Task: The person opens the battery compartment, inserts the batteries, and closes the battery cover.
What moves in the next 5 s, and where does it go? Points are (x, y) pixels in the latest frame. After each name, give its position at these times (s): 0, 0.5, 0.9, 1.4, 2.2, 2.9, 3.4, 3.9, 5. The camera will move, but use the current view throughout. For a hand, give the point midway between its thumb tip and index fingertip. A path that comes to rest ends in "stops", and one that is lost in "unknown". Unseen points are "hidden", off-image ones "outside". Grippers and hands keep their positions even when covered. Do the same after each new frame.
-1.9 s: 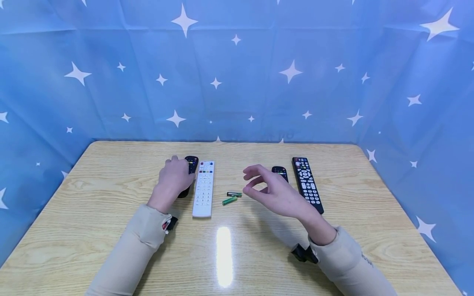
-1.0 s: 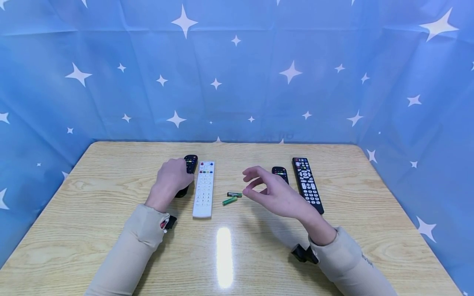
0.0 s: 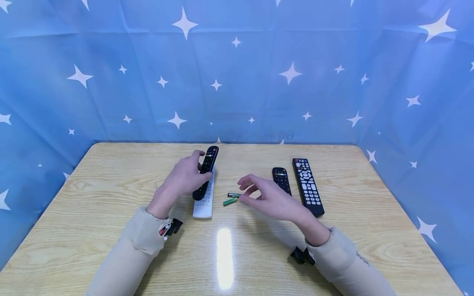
black remote control: (205, 173) (216, 177) (223, 176) (228, 172) (228, 169) (227, 168) (228, 168) stops
left hand: (213, 163) (226, 163) (231, 160) (232, 157) (229, 151) (226, 150) (226, 149) (229, 151) (229, 152)
right hand: (244, 192) (240, 195) (237, 193) (237, 187) (236, 184) (235, 183) (236, 183) (238, 184) (241, 179)

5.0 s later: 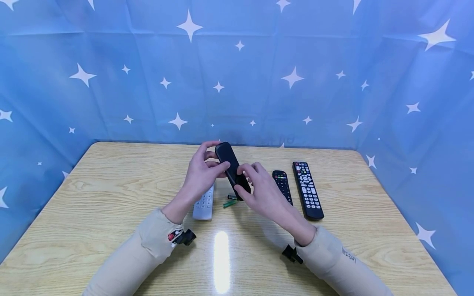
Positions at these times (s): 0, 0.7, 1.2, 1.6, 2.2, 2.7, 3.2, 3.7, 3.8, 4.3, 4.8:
black remote control: (233, 171) (232, 171) (230, 171) (227, 170) (220, 166) (216, 166) stops
black battery cover: (241, 183) (243, 181) (248, 178) (250, 180) (251, 189) (253, 195) (253, 196) hidden hidden hidden hidden
left hand: (231, 153) (231, 154) (230, 154) (226, 154) (219, 151) (215, 150) stops
right hand: (242, 181) (244, 179) (248, 177) (250, 178) (251, 190) (254, 196) (255, 198) (243, 198) (242, 197) (243, 201) (249, 199)

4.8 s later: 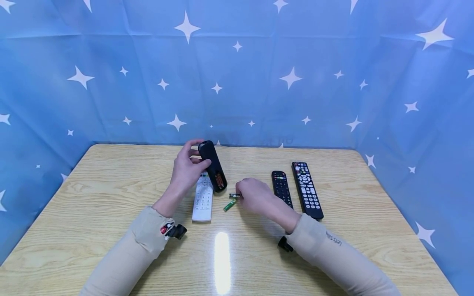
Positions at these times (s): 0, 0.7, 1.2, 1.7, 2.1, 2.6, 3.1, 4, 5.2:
green and black battery: (236, 196) (234, 187) (229, 183) (227, 179) (226, 179) (226, 179) (225, 179) (226, 179) (221, 177)
right hand: (248, 199) (241, 189) (237, 185) (235, 184) (235, 185) (235, 184) (235, 176) (235, 176) (241, 193)

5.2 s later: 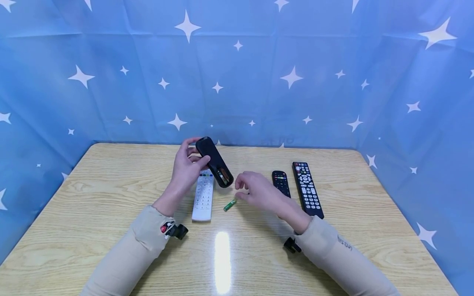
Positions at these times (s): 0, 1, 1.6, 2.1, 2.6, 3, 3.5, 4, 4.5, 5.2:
black remote control: (215, 162) (215, 163) (216, 163) (216, 164) (216, 164) (217, 166) (219, 167) (220, 168) (222, 170) (224, 171)
green and black battery: (221, 177) (221, 178) (222, 178) (222, 178) (223, 179) (223, 180) (224, 182) (226, 185) (227, 187) (229, 189)
green and black battery: (230, 205) (230, 205) (230, 208) (230, 209) (233, 208) (235, 204) (238, 194) (234, 186) stops
left hand: (211, 148) (212, 148) (212, 148) (213, 149) (214, 149) (214, 150) (217, 153) (219, 153) (222, 154) (225, 155)
right hand: (241, 193) (230, 209) (233, 213) (234, 213) (235, 210) (235, 205) (236, 197) (237, 186) stops

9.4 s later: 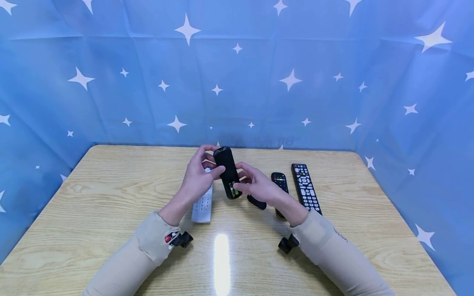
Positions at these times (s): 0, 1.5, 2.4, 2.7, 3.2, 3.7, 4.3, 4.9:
black battery cover: (256, 202) (256, 202) (256, 202) (256, 202) (255, 201) (256, 204) (256, 204) (245, 197)
left hand: (227, 159) (223, 154) (221, 154) (219, 153) (219, 154) stops
right hand: (236, 176) (239, 185) (240, 185) (249, 187) (257, 196) (258, 199) (258, 199) (249, 193)

